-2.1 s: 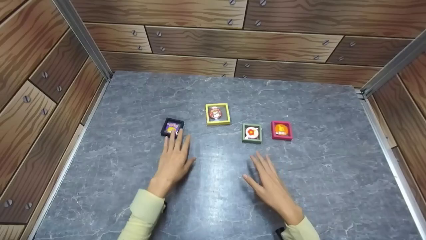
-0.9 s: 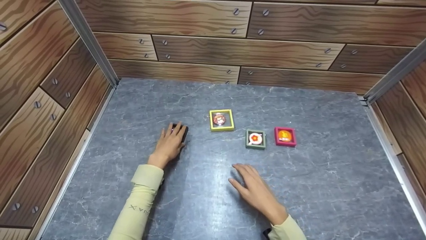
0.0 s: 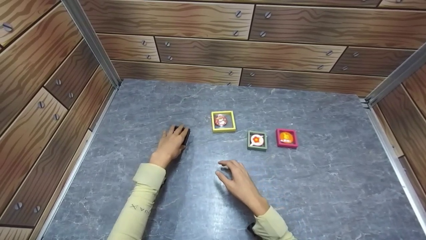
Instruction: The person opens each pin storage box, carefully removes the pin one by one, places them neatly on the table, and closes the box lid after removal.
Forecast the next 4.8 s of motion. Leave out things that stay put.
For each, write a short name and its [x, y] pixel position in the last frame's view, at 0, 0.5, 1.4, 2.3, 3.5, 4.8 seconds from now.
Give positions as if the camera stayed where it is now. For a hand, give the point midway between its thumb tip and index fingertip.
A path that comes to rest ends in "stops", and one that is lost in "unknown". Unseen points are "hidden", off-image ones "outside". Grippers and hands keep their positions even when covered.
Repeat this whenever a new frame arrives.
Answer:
black square pin box: [181, 133] [185, 143] [208, 168] [212, 175] [217, 177] [201, 170]
purple and yellow round pin: hidden hidden [207, 170] [211, 176] [219, 178] [200, 171]
left hand: [194, 140] [197, 146] [221, 170] [224, 177] [224, 178] [203, 167]
right hand: [224, 169] [221, 168] [224, 170] [225, 172] [229, 174] [213, 173]

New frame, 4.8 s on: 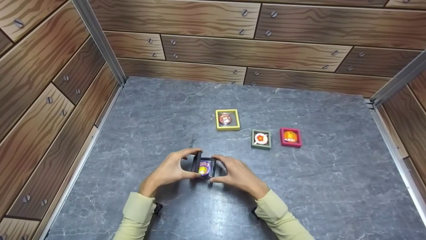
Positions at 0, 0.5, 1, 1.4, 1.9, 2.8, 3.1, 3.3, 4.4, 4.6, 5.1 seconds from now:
black square pin box: [205, 167] [199, 165] [197, 166] [195, 166] [192, 164] [197, 166] stops
purple and yellow round pin: [204, 168] [199, 167] [199, 167] [198, 167] [197, 168] [209, 171] [217, 171] [223, 172] [250, 173] [255, 173] [264, 174]
left hand: [208, 164] [195, 160] stops
right hand: [217, 170] [213, 168] [212, 168] [202, 166] [199, 169] [213, 171] [221, 172] [226, 174] [251, 174] [255, 174] [264, 175]

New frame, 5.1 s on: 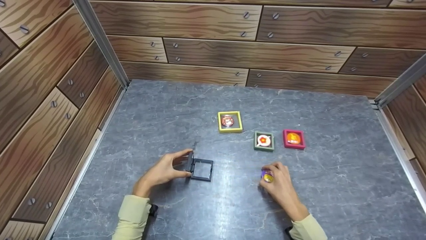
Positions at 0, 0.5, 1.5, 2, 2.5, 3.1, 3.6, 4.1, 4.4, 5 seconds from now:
purple and yellow round pin: [268, 176] [280, 178] [288, 179] stops
left hand: [198, 163] [199, 164] [198, 164] [198, 165] [198, 166] [199, 166] [201, 166] [203, 166] [204, 167] [207, 167]
right hand: [267, 177] [280, 178] [287, 179] [284, 176] [263, 167] [235, 168] [226, 167] [218, 163] [216, 158] [212, 160]

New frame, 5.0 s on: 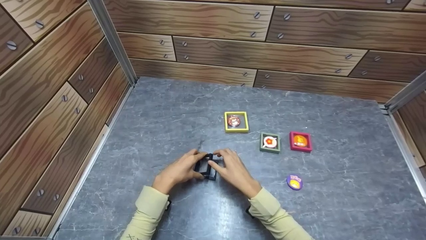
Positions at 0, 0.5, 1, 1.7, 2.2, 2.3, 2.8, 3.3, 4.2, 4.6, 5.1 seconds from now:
black square pin box: [207, 167] [211, 167] [216, 164] [224, 162] [237, 161] stops
yellow square pin box: [236, 122] [236, 122] [236, 122] [236, 122] [236, 122] [236, 122] [236, 122] [240, 122] [246, 138] [245, 144] [245, 155]
red and white cartoon round pin: [234, 121] [234, 121] [234, 121] [234, 121] [234, 121] [234, 121] [234, 121] hidden hidden [242, 144] [240, 156]
left hand: [212, 167] [214, 170] [214, 171] [215, 172] [222, 155] [225, 148] [243, 127] [252, 126] [256, 142] [254, 149] [253, 158]
right hand: [217, 160] [221, 163] [222, 165] [222, 166] [223, 165] [225, 165] [226, 164] [225, 165] [234, 167] [245, 167] [256, 161]

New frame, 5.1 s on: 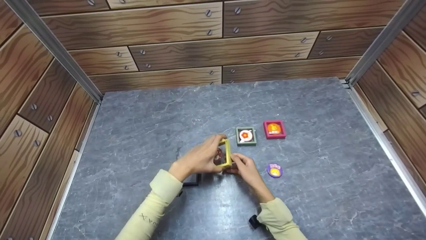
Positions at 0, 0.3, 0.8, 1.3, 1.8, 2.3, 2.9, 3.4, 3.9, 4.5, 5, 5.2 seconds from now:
yellow square pin box: [223, 153] [223, 158] [225, 166] [228, 170] [227, 172] [227, 173] [227, 175] [227, 175] [221, 174] [219, 171] stops
red and white cartoon round pin: [218, 156] [218, 161] [221, 169] [225, 173] [225, 175] [224, 176] [224, 176] [223, 177] [217, 174] [215, 170] stops
left hand: [231, 155] [231, 160] [233, 169] [236, 173] [236, 176] [237, 176] [236, 177] [235, 178] [230, 174] [222, 168] [219, 169] [215, 169]
right hand: [235, 158] [233, 161] [234, 162] [238, 165] [239, 168] [238, 169] [238, 168] [237, 169] [237, 167] [235, 168] [233, 173] [234, 173]

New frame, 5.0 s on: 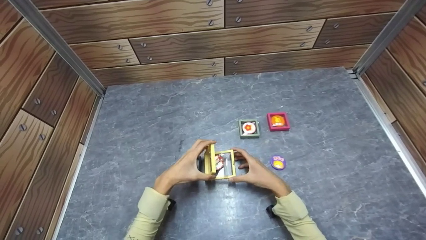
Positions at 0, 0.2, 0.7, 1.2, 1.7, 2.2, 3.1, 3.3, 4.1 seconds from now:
yellow square pin box: [222, 163] [221, 164] [218, 165] [217, 165] [217, 165] [211, 165] [214, 165] [218, 165] [219, 165]
red and white cartoon round pin: [219, 163] [218, 162] [217, 163] [216, 162] [216, 162] [214, 164] [224, 165] [234, 161] [248, 161]
left hand: [221, 162] [218, 161] [212, 163] [211, 164] [213, 163] [213, 163] stops
right hand: [236, 166] [237, 166] [236, 168] [235, 167] [234, 166] [217, 167] [224, 166] [235, 163] [249, 163]

